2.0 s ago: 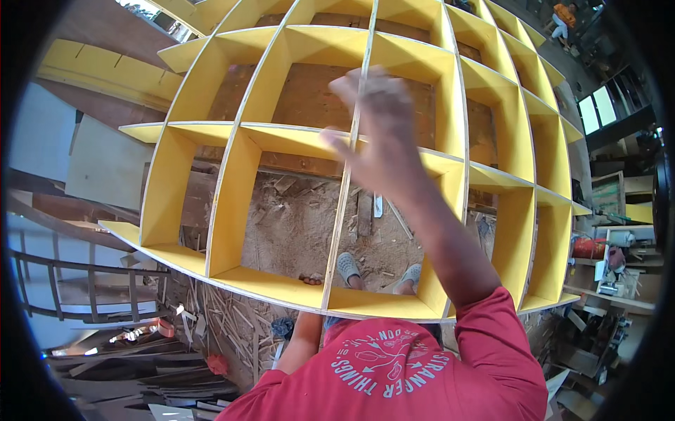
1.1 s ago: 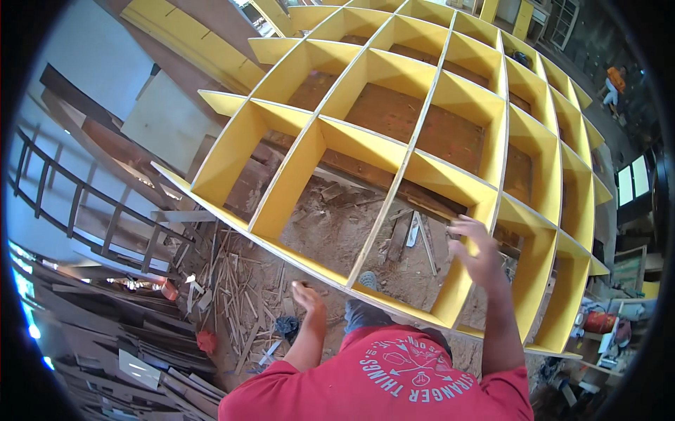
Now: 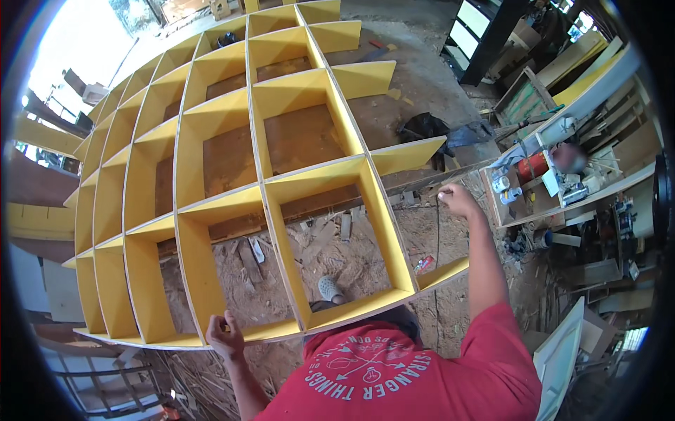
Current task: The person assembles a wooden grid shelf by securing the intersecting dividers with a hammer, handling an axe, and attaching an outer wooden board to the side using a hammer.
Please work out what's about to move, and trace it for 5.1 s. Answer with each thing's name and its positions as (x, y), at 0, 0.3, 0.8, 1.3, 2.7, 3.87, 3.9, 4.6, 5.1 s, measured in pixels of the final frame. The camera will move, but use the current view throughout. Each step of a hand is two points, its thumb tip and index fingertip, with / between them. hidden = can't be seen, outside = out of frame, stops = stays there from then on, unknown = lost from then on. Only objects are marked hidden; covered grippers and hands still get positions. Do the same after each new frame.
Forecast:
metal hammer with worn dark handle: hidden (439, 159) (427, 125) (460, 76) (110, 262) (98, 248) (97, 246) (69, 254) (91, 260)
left hand: (226, 312)/(226, 327) (245, 341)/(251, 354) (334, 371)/(341, 381) (350, 336)/(352, 347) (136, 349)/(136, 348) (118, 284)/(118, 284) (118, 283)/(117, 284) (96, 285)/(94, 288) (86, 282)/(84, 284)
right hand: (440, 197)/(441, 194) (446, 165)/(447, 156) (433, 124)/(437, 123) (459, 102)/(444, 109) (127, 272)/(114, 258) (110, 264)/(101, 250) (110, 264)/(101, 250) (79, 267)/(83, 263) (97, 272)/(105, 269)

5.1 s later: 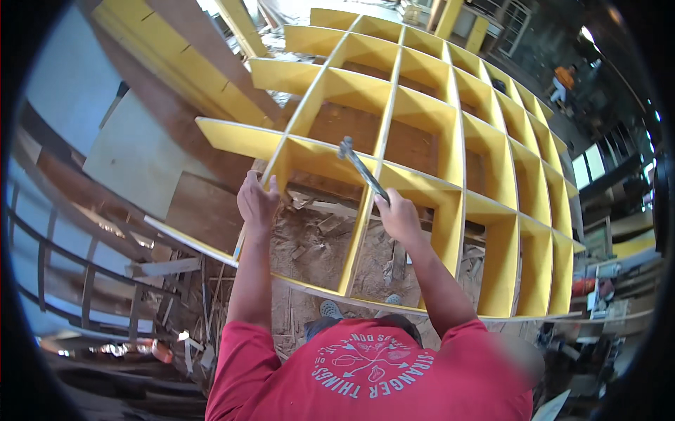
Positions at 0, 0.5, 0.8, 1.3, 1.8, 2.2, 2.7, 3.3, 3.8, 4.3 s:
metal hammer with worn dark handle: (363, 169) (394, 176) (392, 175) (496, 193) (461, 193) (462, 208) (521, 240) (526, 214) (479, 176) (475, 188)
yellow wooden grid shelf: (459, 132) (459, 132) (459, 132) (459, 132) (459, 132) (459, 132) (459, 132) (459, 132) (459, 132) (442, 140)
left hand: (284, 181)/(271, 179) (375, 214)/(366, 209) (375, 214)/(365, 208) (375, 209)/(360, 206) (364, 207)/(350, 205) (426, 222)/(410, 214) (447, 238)/(434, 236) (443, 239)/(429, 239) (439, 236)/(429, 242) (402, 263)/(407, 268)
right hand: (378, 196)/(386, 199) (413, 194)/(421, 199) (410, 199)/(418, 207) (498, 226)/(497, 232) (485, 226)/(489, 230) (486, 240)/(486, 245) (537, 265)/(535, 271) (553, 241)/(550, 240) (501, 182)/(501, 180) (467, 234)/(485, 230)

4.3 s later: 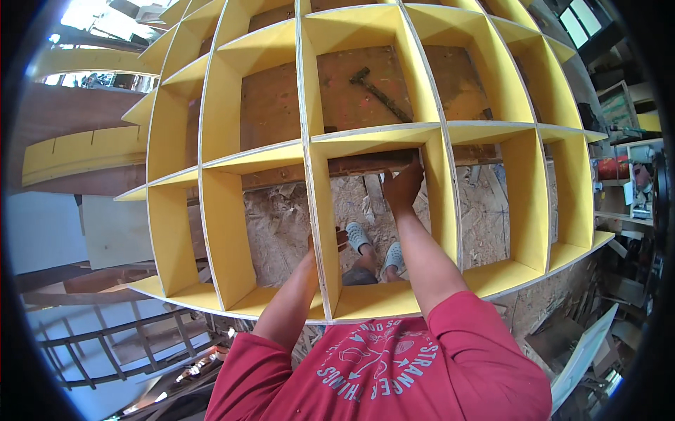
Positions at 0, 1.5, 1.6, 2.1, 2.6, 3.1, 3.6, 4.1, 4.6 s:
metal hammer with worn dark handle: (381, 96) (381, 96) (381, 96) (381, 96) (381, 96) (381, 96) (385, 90) (374, 80) (483, 126)
short dark wooden batten: (371, 162) (352, 165) (352, 167) (359, 163) (358, 163) (369, 165) stops
left hand: (327, 224)/(338, 226) (329, 231)/(335, 233) (331, 229)/(342, 232) (330, 226)/(342, 229) (329, 227)/(341, 232) (306, 185)/(307, 173) (322, 190)/(307, 169) (319, 186)/(311, 169) (305, 179)/(306, 167)
right hand: (391, 164)/(417, 149) (367, 174)/(361, 161) (375, 171)/(367, 159) (384, 159)/(384, 153) (379, 161)/(381, 158) (371, 80)/(380, 86) (387, 111)/(398, 108) (393, 85)/(400, 82) (494, 165)/(497, 153)

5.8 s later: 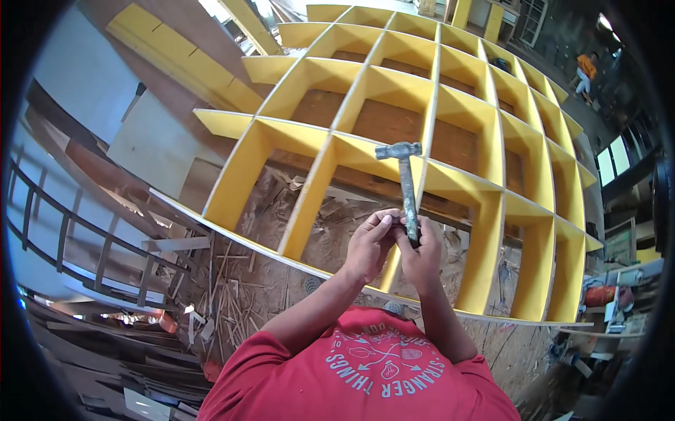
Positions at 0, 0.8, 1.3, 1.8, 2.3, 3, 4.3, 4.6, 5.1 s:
metal hammer with worn dark handle: (406, 187) (358, 155) (355, 151) (366, 163) (360, 140) (360, 146) (358, 153) (361, 150) (362, 147)
left hand: (386, 217)/(397, 213) (328, 193)/(327, 184) (310, 158)/(311, 156) (335, 129)/(335, 129) (334, 128)/(334, 129) (336, 131)/(336, 131) (313, 223)/(319, 227) (314, 226)/(321, 232) (311, 227)/(318, 234)
right hand: (398, 229)/(405, 220) (350, 193)/(356, 188) (357, 174)/(365, 172) (362, 188)/(370, 189) (357, 165)/(365, 164) (355, 171)/(364, 168) (351, 174)/(355, 174) (352, 171)/(356, 174) (358, 171)/(368, 165)

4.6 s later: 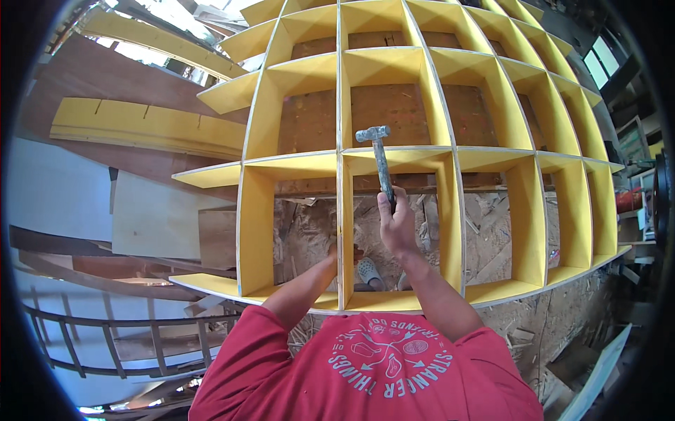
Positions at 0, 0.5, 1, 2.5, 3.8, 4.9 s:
metal hammer with worn dark handle: (381, 163) (383, 161) (381, 159) (384, 159) (460, 150) (398, 146)
right hand: (382, 194)/(386, 192) (390, 194)/(396, 181) (398, 191)/(404, 170) (395, 190)/(402, 170) (419, 185)/(413, 180) (386, 193)/(386, 191)

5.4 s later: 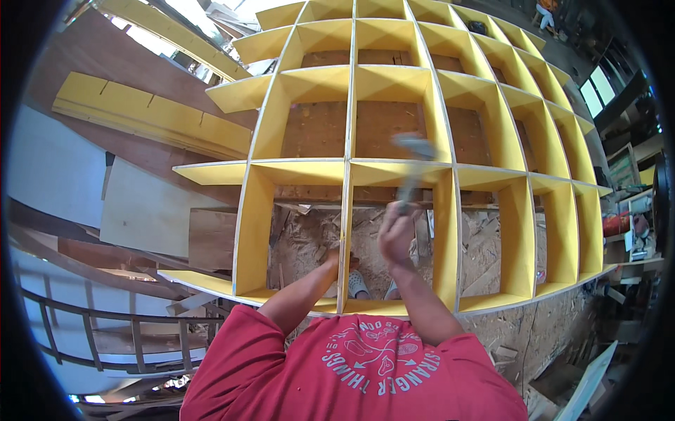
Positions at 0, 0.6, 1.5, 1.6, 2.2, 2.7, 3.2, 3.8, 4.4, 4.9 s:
metal hammer with worn dark handle: (411, 176) (409, 155) (411, 165) (373, 177) (406, 157) (437, 153) (518, 168) (475, 155) stops
yellow wooden grid shelf: (443, 100) (443, 100) (443, 100) (443, 100) (443, 100) (443, 100) (443, 100) (443, 100) (426, 110) (434, 105)
short dark wooden batten: (477, 197) (477, 197) (477, 197) (477, 197) (477, 197) (477, 197) (477, 197) (477, 197) (455, 200) (449, 201)
left hand: (346, 244)/(355, 252) (347, 245)/(357, 250) (349, 243)/(361, 250) (346, 242)/(353, 248) (347, 243)/(358, 252) (347, 247)/(356, 253) (341, 245)/(342, 249) (299, 330)/(301, 319) (349, 308)/(354, 305) (351, 304)/(358, 307)
right hand: (389, 207)/(391, 208) (396, 194)/(398, 196) (392, 198)/(398, 195) (377, 206)/(385, 208) (395, 195)/(401, 199) (430, 191)/(435, 193) (526, 195)/(532, 189) (490, 149)/(488, 146) (455, 201)/(462, 193) (452, 211)/(464, 197)

